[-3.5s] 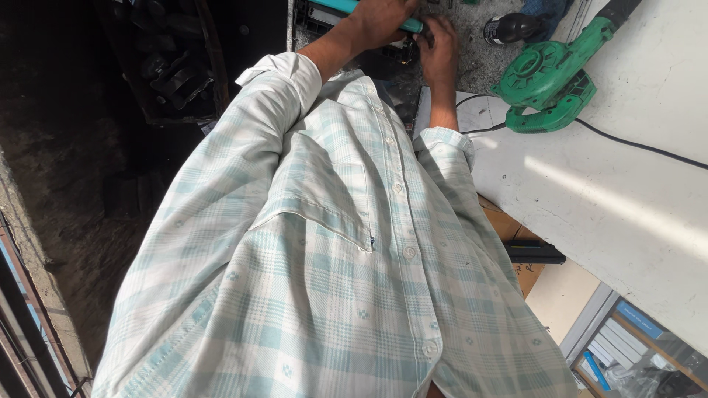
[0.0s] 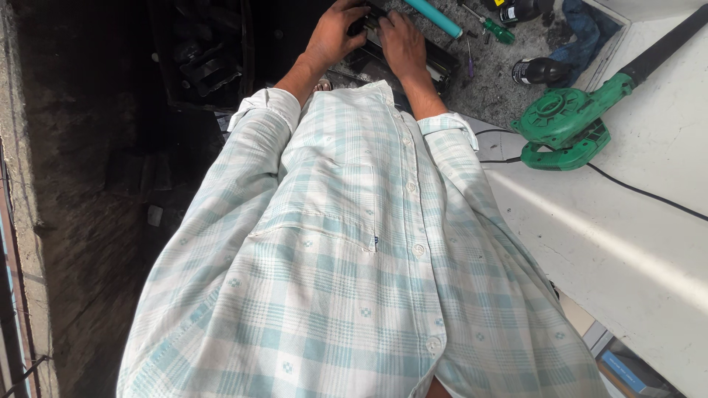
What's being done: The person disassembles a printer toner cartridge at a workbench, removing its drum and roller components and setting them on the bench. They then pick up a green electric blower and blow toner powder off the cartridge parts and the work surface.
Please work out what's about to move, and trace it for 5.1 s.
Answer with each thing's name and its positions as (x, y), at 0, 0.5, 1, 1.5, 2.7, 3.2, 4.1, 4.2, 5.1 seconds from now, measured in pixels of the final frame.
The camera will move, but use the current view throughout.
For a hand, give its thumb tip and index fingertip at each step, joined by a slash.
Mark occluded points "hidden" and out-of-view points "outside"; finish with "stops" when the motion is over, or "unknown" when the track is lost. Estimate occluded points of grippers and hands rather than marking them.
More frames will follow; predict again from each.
black cartridge section with metal blade: (407, 50) (392, 50) (391, 52) (387, 49) (394, 54) stops
thin black roller: hidden (416, 34) (426, 43) (481, 76) (493, 58) stops
green-handled screwdriver: (490, 25) (490, 25) (490, 25) (490, 25) (484, 21) (486, 19) (470, 83) stops
left hand: (376, 30)/outside (366, 30)/(370, 0) (356, 27)/outside (351, 29)/outside (354, 60)/(359, 2) (350, 62)/(356, 4) (354, 58)/(367, 7) stops
right hand: (367, 13)/outside (425, 65)/(429, 53) (435, 60)/(439, 45) (469, 95)/(475, 90) (482, 35)/(497, 11) (485, 25)/(489, 4) (467, 100)/(470, 79) stops

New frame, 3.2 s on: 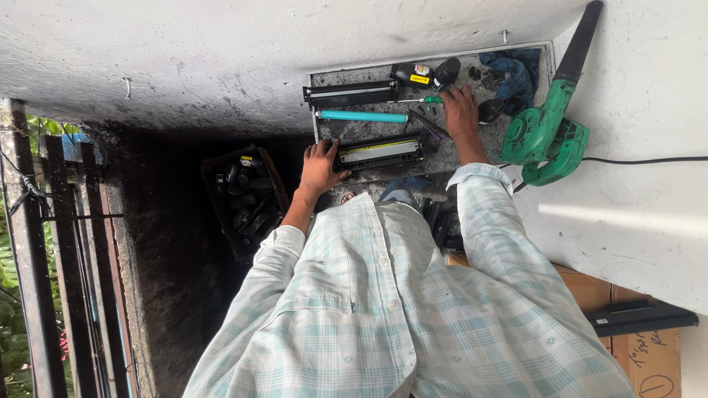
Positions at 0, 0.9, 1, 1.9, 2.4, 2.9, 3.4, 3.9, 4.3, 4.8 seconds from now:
green-handled screwdriver: (427, 99) (442, 146) (442, 147) (441, 145) (438, 145) (433, 137) (430, 135) (430, 138) (428, 137) hidden
left hand: (351, 173)/(338, 135) (354, 169)/(348, 133) (355, 169)/(348, 133) (357, 171)/(350, 134) (358, 172)/(351, 132) (427, 140)/(436, 132) (425, 144)/(432, 137) (425, 145)/(431, 139) (425, 144)/(428, 140) (417, 140)/(432, 138)
right hand: (441, 99)/(435, 86) (460, 157)/(452, 141) (461, 160)/(451, 142) (460, 156)/(450, 141) (461, 161)/(442, 148) (448, 148)/(436, 141) (449, 147)/(435, 139) (449, 147)/(435, 139) (451, 147)/(436, 139) (431, 138)/(432, 134)

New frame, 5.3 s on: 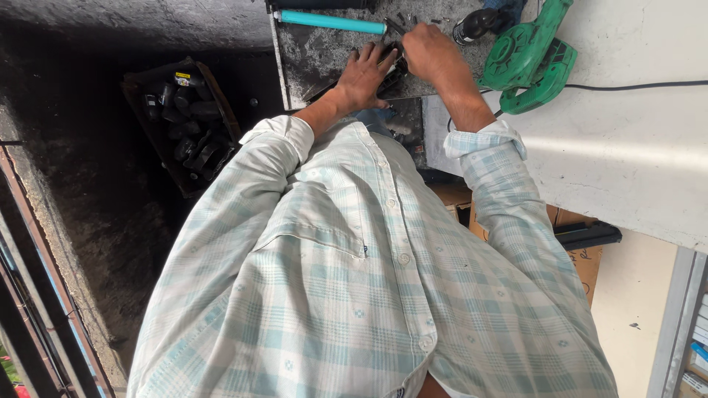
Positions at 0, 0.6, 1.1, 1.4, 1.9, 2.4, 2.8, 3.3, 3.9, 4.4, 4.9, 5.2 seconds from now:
black cartridge section with metal blade: (352, 81) (355, 70) (357, 68) (356, 65) (353, 66) stops
green-handled screwdriver: hidden (409, 59) (416, 54) (414, 52) (417, 56) (409, 59) (407, 60) (406, 60) (409, 56) (409, 50) (413, 46) (417, 43)
left hand: (383, 106)/(395, 46) (352, 90)/(370, 35) (355, 90)/(373, 31) (334, 84)/(342, 20) (326, 83)/(307, 25) (319, 86)/(300, 31) stops
right hand: (407, 51)/(411, 43) (414, 58)/(412, 56) (417, 57)/(412, 44) (410, 55)/(417, 45) (420, 55)/(419, 48) (411, 68)/(416, 58) (413, 70)/(412, 57) (409, 62)/(418, 57) (408, 56)/(421, 52) (405, 60)/(409, 43) (408, 60)/(413, 36) (420, 41)/(419, 32)

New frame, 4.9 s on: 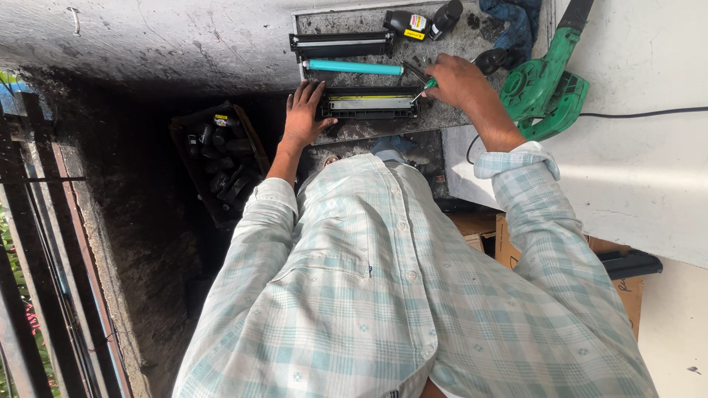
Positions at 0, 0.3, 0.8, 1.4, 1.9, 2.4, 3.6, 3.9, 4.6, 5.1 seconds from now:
green-handled screwdriver: (429, 84) (433, 81) (376, 88) (353, 95) (351, 94) (339, 100) (344, 93) stops
left hand: (340, 124)/(324, 76) (341, 124)/(325, 76) (348, 123)/(328, 74) (350, 123)/(331, 75) (350, 122)/(333, 73) stops
right hand: (426, 96)/(429, 75) (436, 79)/(435, 71) (382, 89)/(382, 82) (354, 97)/(352, 91) (351, 94)/(348, 88) (339, 88)/(343, 88) (345, 98)/(343, 77) (330, 82)/(334, 79) (345, 81)/(351, 75) (332, 84)/(328, 83)

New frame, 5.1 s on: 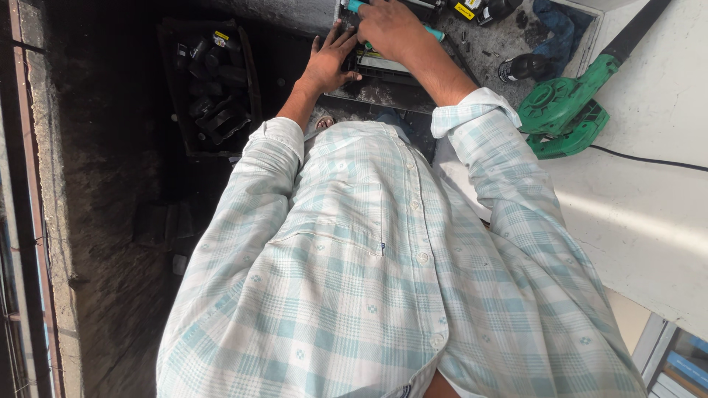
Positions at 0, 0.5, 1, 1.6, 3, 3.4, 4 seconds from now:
green-handled screwdriver: (370, 46) (368, 44) (371, 44) (369, 49) (416, 36) (406, 36) (406, 43)
right hand: (361, 36)/(357, 35) (356, 33)/(357, 24) (362, 35)/(365, 20) (360, 43)/(360, 28) (414, 28)/(418, 11) (420, 36)/(430, 9) (431, 79)/(437, 71)

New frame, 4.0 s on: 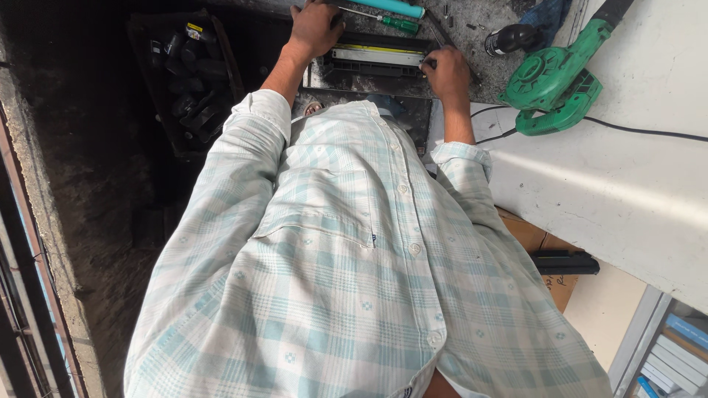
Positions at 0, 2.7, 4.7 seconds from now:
right hand: (415, 57)/(422, 49) (376, 54)/(375, 35) (259, 19)/(251, 12)

